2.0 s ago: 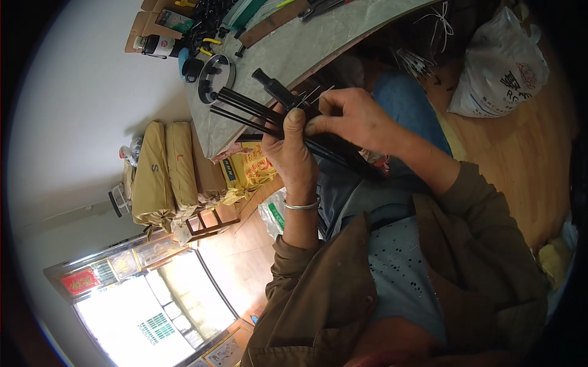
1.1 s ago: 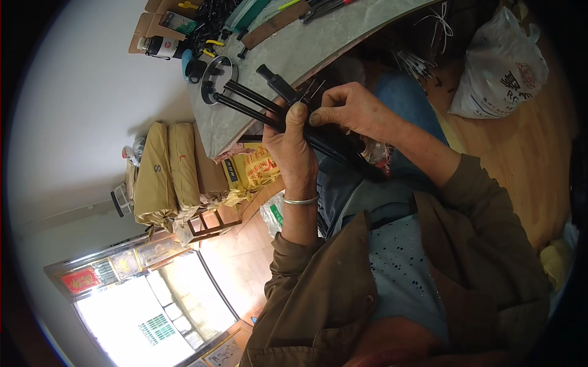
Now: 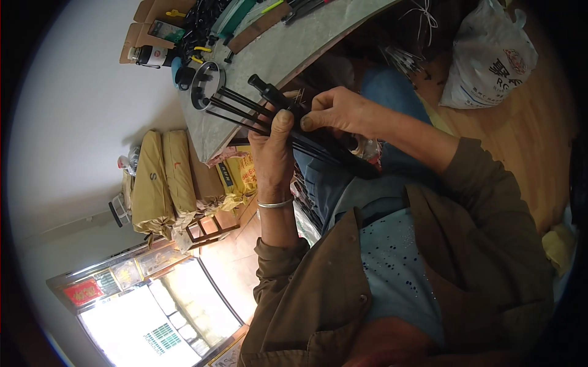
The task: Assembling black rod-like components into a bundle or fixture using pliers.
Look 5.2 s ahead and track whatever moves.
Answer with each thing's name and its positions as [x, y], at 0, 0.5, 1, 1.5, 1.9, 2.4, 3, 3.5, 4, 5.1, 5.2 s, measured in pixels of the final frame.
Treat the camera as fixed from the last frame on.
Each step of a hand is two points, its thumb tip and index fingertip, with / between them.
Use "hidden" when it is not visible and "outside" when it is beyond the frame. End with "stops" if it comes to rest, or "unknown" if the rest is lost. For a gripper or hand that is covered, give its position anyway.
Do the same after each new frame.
bundle of black umbrella ribs with runner: [300, 136] [300, 134] [298, 127] [303, 124] [299, 109] [272, 98] [288, 93] [305, 119] [291, 125] [293, 138] [293, 139]
red-handled pincer pliers: [308, 6] [308, 6] [308, 6] [308, 6] [308, 6] [308, 6] [308, 6] [308, 6] [317, 1] [330, 90] [329, 90]
left hand: [286, 111]/[290, 97] [284, 113]/[286, 96] [281, 103]/[293, 87] [275, 97]/[297, 85] [271, 92]/[287, 87] [260, 100]/[271, 91] [280, 96]/[281, 89] [282, 100]/[295, 91] [265, 106]/[288, 103] [262, 115]/[281, 107] [262, 116]/[281, 108]
right hand: [299, 126]/[322, 125] [300, 121]/[322, 122] [303, 120]/[320, 116] [296, 112]/[304, 98] [289, 104]/[288, 86] [285, 91]/[289, 88] [305, 75]/[308, 83] [337, 12]/[342, 13] [333, 10]/outside [353, 87]/[340, 77] [354, 86]/[339, 77]

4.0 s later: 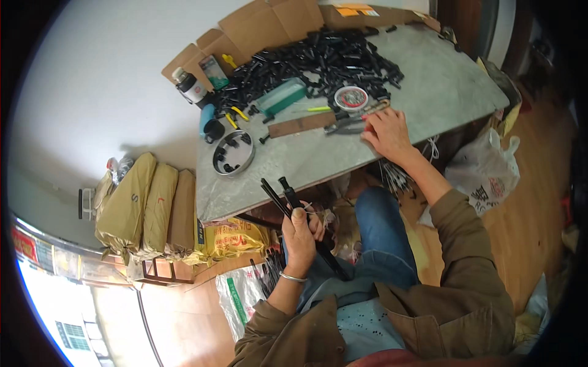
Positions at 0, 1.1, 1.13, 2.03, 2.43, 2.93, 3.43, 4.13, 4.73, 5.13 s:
bundle of black umbrella ribs with runner: [308, 228] [308, 240] [307, 240] [310, 236] [310, 233] [301, 235] [303, 236] [301, 238] [309, 233] [309, 230]
red-handled pincer pliers: [358, 122] [353, 210] [353, 210] [353, 251] [358, 252] [356, 244] [352, 252] [351, 253] [364, 227] [366, 213]
left hand: [294, 206]/[309, 207] [290, 214]/[304, 210] [290, 215]/[304, 211] [299, 214]/[313, 212] [299, 216]/[317, 214] [286, 216]/[310, 216] [281, 219]/[315, 217] [279, 216]/[311, 217] [294, 212]/[318, 211] [300, 207]/[317, 210]
right hand: [367, 134]/[371, 125] [366, 211]/[363, 205] [366, 211]/[362, 204] [367, 267]/[358, 270] [368, 259]/[365, 264] [373, 261]/[368, 259] [357, 258]/[356, 267] [351, 255]/[361, 276] [372, 245]/[382, 233] [389, 212]/[384, 195]

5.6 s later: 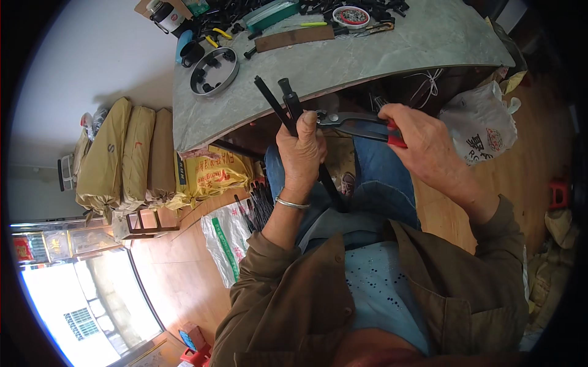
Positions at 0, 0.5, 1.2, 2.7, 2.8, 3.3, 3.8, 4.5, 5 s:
bundle of black umbrella ribs with runner: [306, 147] [310, 147] [314, 144] [314, 140] [316, 142] [317, 139] [315, 140] [295, 134] [293, 135]
red-handled pincer pliers: [377, 129] [372, 150] [375, 149] [376, 159] [376, 167] [380, 161] [378, 163] [373, 88] [448, 100]
left hand: [310, 109]/[312, 121] [301, 101]/[316, 114] [294, 114]/[318, 125] [300, 114]/[322, 119] [302, 113]/[318, 117] [296, 107]/[339, 125] [296, 107]/[336, 126] [269, 89]/[293, 100] [262, 94]/[290, 104]
right hand: [390, 135]/[392, 117] [381, 175]/[376, 163] [390, 175]/[384, 161] [385, 188]/[376, 186] [383, 188]/[369, 196] [384, 176]/[367, 181] [372, 175]/[379, 201] [348, 105]/[350, 110] [562, 159]/[237, 322]

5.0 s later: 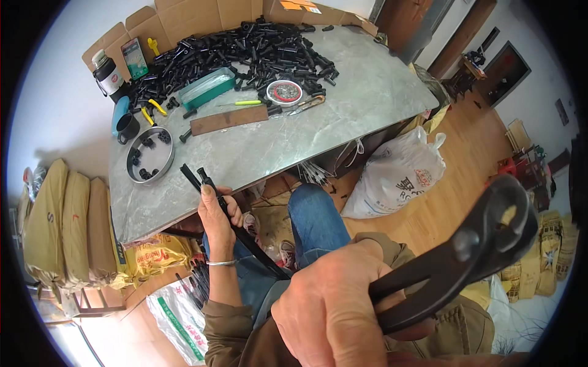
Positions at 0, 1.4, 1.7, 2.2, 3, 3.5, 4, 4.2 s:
bundle of black umbrella ribs with runner: [235, 225] hidden [233, 219] [242, 225] [260, 241] [259, 246] [249, 242] [249, 240]
red-handled pincer pliers: [413, 289] [287, 85] [288, 84] [310, 84] [278, 183] [271, 186] [268, 204] [269, 204]
right hand: [469, 332]/outside [284, 87]/[290, 83] [283, 87]/[291, 83] [293, 86]/[294, 92] [255, 185]/[252, 192] [251, 190]/[255, 192] [251, 211]/[248, 214] [251, 213]/[249, 216]

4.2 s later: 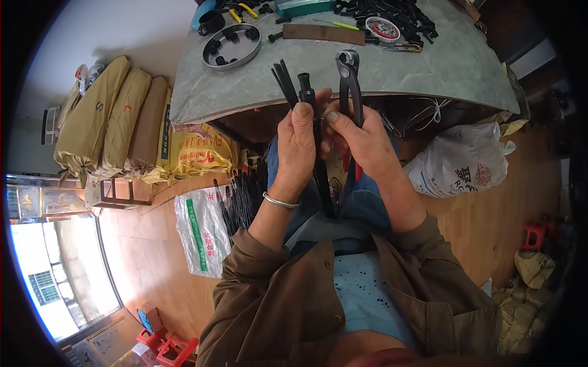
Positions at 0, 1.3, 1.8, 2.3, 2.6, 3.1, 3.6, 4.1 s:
bundle of black umbrella ribs with runner: [317, 142] [314, 144] [306, 144] [322, 147] [324, 150] [319, 146] [338, 147] [312, 141]
red-handled pincer pliers: [351, 112] [349, 120] [374, 145] [378, 180] [386, 186] [393, 175] [410, 172] [370, 75]
left hand: [300, 101]/[326, 97] [301, 99]/[330, 101] [287, 92]/[324, 116] [315, 93]/[345, 127] [316, 99]/[347, 135] [305, 92]/[338, 125] [331, 95]/[355, 129] [317, 82]/[309, 96]
right hand: [330, 113]/[325, 117] [326, 116]/[325, 117] [364, 143]/[356, 133] [364, 179]/[354, 176] [364, 183]/[360, 191] [369, 172]/[366, 172] [382, 177]/[381, 177] [360, 88]/[372, 75]

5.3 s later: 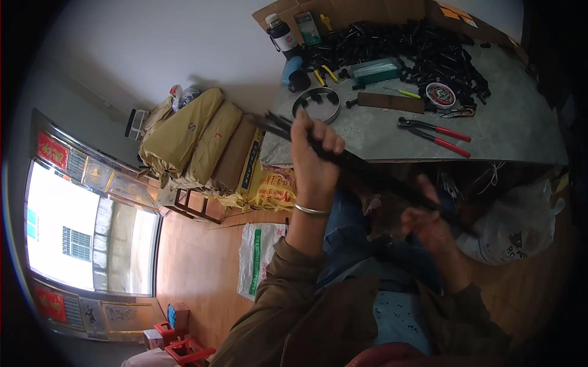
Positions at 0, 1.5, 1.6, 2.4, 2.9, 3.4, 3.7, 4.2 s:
bundle of black umbrella ribs with runner: [366, 172] [396, 195] [393, 195] [390, 195] [395, 206] [377, 218] [377, 212] [382, 214]
small black plastic hub cap: hidden hidden hidden hidden hidden [311, 113] [327, 123] [363, 150]
left hand: [298, 115]/[309, 130] [392, 196]/[386, 191] [390, 196]/[385, 193] [395, 191]/[386, 202] [393, 194]/[388, 198] [312, 108]/[307, 106] [311, 114]/[305, 110] [356, 145]/[362, 138]
right hand: [433, 210]/[414, 186] [393, 200]/[392, 191] [392, 201]/[391, 193] [394, 195]/[393, 191] [385, 207]/[385, 200] [380, 210]/[379, 205] [379, 206]/[379, 202] [377, 201]/[378, 199]

